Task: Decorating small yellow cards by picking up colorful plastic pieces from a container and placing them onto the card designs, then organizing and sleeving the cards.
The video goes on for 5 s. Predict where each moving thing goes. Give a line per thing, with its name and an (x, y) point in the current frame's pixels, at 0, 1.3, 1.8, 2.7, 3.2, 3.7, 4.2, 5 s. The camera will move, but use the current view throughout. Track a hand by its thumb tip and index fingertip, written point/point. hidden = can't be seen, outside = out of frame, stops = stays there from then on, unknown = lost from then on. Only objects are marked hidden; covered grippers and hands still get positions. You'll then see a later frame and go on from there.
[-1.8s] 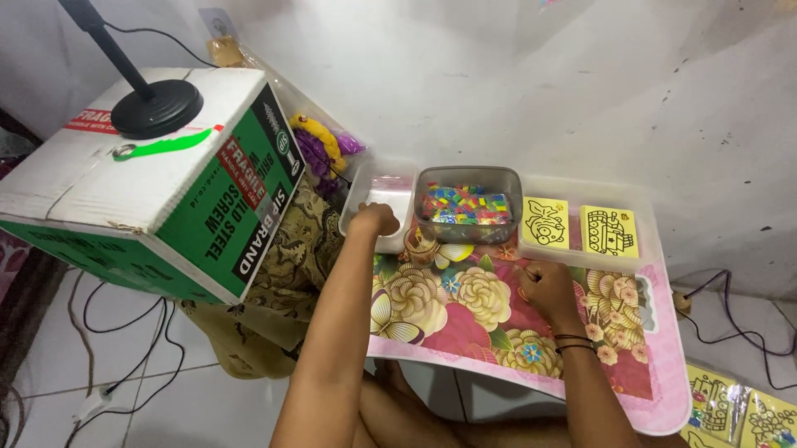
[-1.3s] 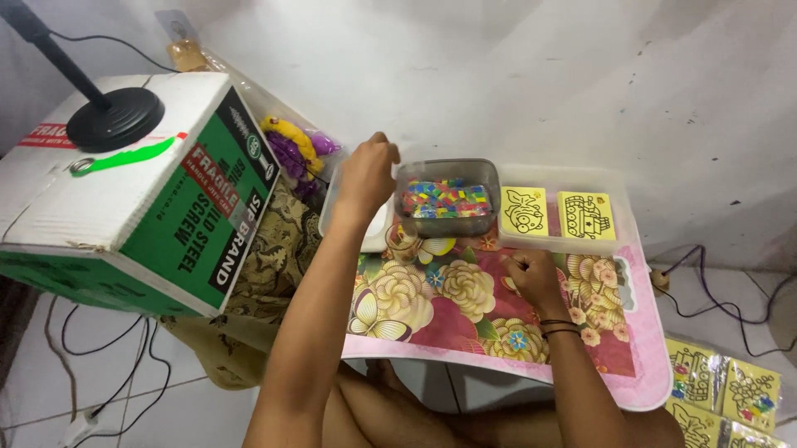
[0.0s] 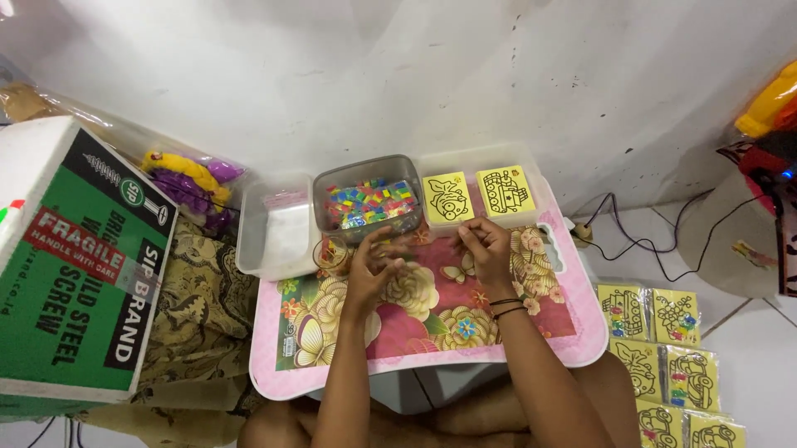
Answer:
yellow card with fish drawing: (447, 198) (447, 198) (447, 198) (447, 198) (447, 198) (448, 191) (454, 186) (497, 200)
left hand: (403, 260)/(391, 227) (397, 253)/(395, 262) (411, 263)/(405, 265) stops
right hand: (462, 228)/(457, 231) (447, 243)/(441, 244) (461, 216)/(441, 237) (495, 212)/(500, 196) (469, 189)/(482, 187) (457, 199)/(475, 193) (466, 187)/(473, 202) (502, 212)/(536, 181)

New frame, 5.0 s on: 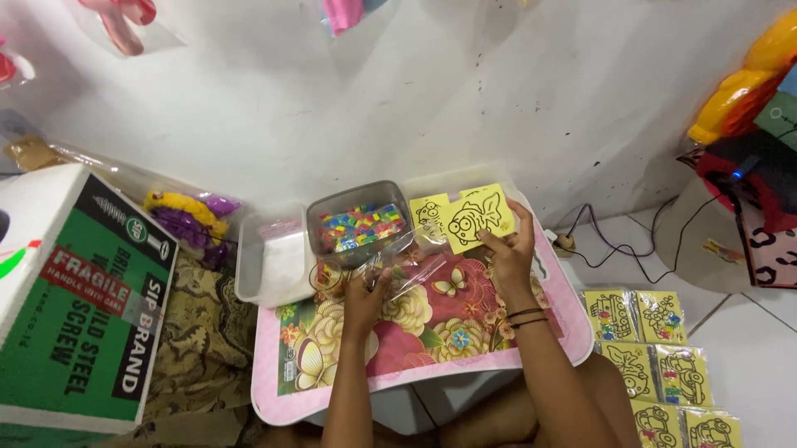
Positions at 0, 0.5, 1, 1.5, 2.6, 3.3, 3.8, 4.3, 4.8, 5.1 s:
yellow card with fish drawing: (477, 218) (469, 247) (460, 252) (439, 266) (422, 272) (411, 272) (402, 275) (395, 276) stops
left hand: (392, 272)/(394, 287) (393, 274)/(393, 289) (398, 277)/(397, 288) (403, 285)/(399, 287) stops
right hand: (483, 229)/(512, 198) (490, 247)/(509, 234) (484, 252)/(499, 240) (442, 265)/(459, 251) (439, 269)/(447, 256) (443, 265)/(445, 256) (439, 270)/(437, 258) (442, 262)/(436, 259) (436, 272)/(429, 257) (435, 275)/(426, 262)

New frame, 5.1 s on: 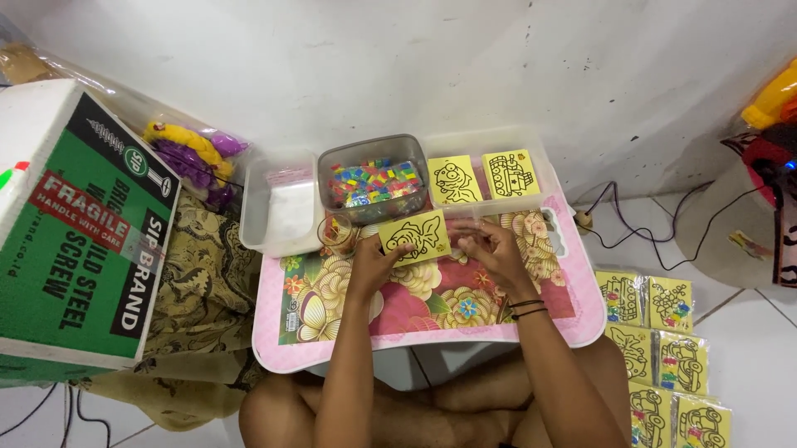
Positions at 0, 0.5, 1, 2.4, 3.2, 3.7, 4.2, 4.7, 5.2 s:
left hand: (421, 249)/(406, 258) (421, 249)/(407, 258) (416, 245)/(407, 261) (404, 239)/(404, 253) stops
right hand: (457, 242)/(449, 227) (457, 245)/(452, 226) (451, 251)/(454, 221) (480, 222)/(463, 208) (486, 220)/(465, 204) (496, 207)/(495, 197) (376, 185)/(402, 202) (389, 165)/(400, 196) (420, 163)/(416, 163)

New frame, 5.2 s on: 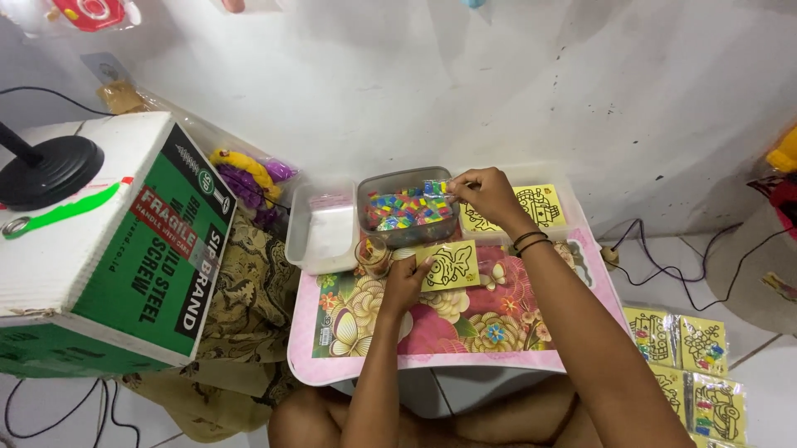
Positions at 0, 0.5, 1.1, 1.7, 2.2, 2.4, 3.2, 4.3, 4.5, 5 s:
small packet of colorful pieces: (436, 188) (524, 229) (487, 261) (457, 259) (452, 260) (449, 259) stops
left hand: (433, 260)/(431, 280) (432, 258)/(430, 276) (430, 261)/(432, 276) (429, 265)/(435, 262) (440, 266)/(433, 284) (436, 268)/(436, 279) (440, 273)/(437, 282) (434, 272)/(437, 270) stops
right hand: (454, 190)/(450, 191) (534, 237)/(537, 222) (498, 266)/(496, 256) (470, 261)/(477, 237) (462, 260)/(477, 262) (457, 267)/(467, 268) (466, 263)/(471, 260) (466, 262)/(467, 263) (463, 264)/(467, 265) (462, 273)/(469, 266)

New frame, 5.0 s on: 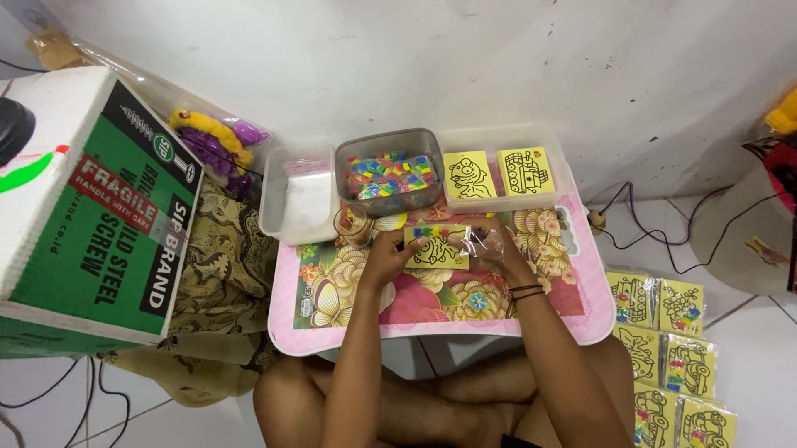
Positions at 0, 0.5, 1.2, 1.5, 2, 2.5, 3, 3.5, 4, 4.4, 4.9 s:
small packet of colorful pieces: (431, 233) (429, 231) (426, 231) (427, 232) (424, 234) (424, 232) (424, 233) (418, 230) (415, 227) stops
left hand: (421, 242)/(423, 244) (425, 248)/(418, 256) (418, 244)/(419, 248) (424, 244)/(422, 250) (424, 242)/(420, 256) (425, 245)/(414, 258) (422, 243)/(420, 251) (419, 237)/(413, 256) (413, 237)/(419, 237) (415, 233)/(418, 249) (412, 233)/(418, 242)
right hand: (448, 244)/(456, 236) (443, 244)/(454, 226) (447, 235)/(450, 233) (448, 236)/(453, 234) (443, 239)/(447, 229) (449, 243)/(448, 230) (448, 237)/(457, 233) (468, 224)/(481, 220) (502, 211)/(485, 217) (492, 209)/(476, 210) (502, 206)/(484, 204)

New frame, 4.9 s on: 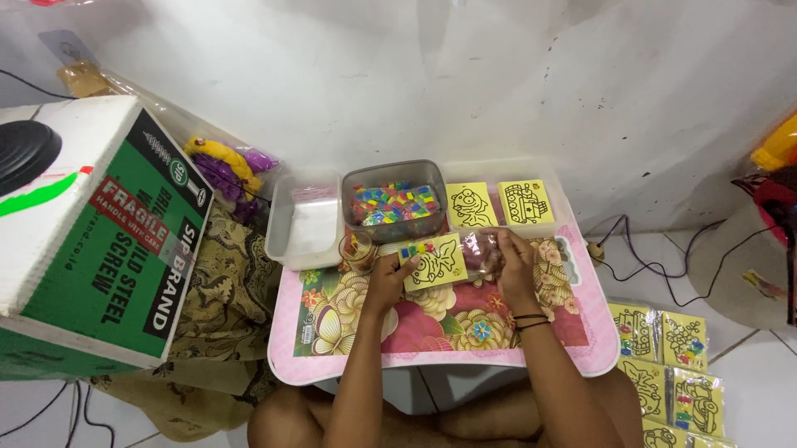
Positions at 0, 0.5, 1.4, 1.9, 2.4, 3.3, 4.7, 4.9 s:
thin wooden stick: hidden hidden hidden hidden hidden (481, 212) (502, 241) (500, 241)
left hand: (415, 258)/(421, 267) (415, 262)/(418, 276) (407, 269)/(404, 281) (407, 270)/(404, 279) (407, 269)/(406, 266) (416, 263)/(417, 271) (412, 259)/(419, 265) (412, 259)/(419, 264)
right hand: (503, 233)/(485, 230) (445, 231)/(437, 229) (355, 273)/(356, 262) (359, 269)/(356, 265) (359, 269)/(360, 266) (477, 214)/(480, 212) (502, 257)/(506, 242) (501, 257)/(506, 244)

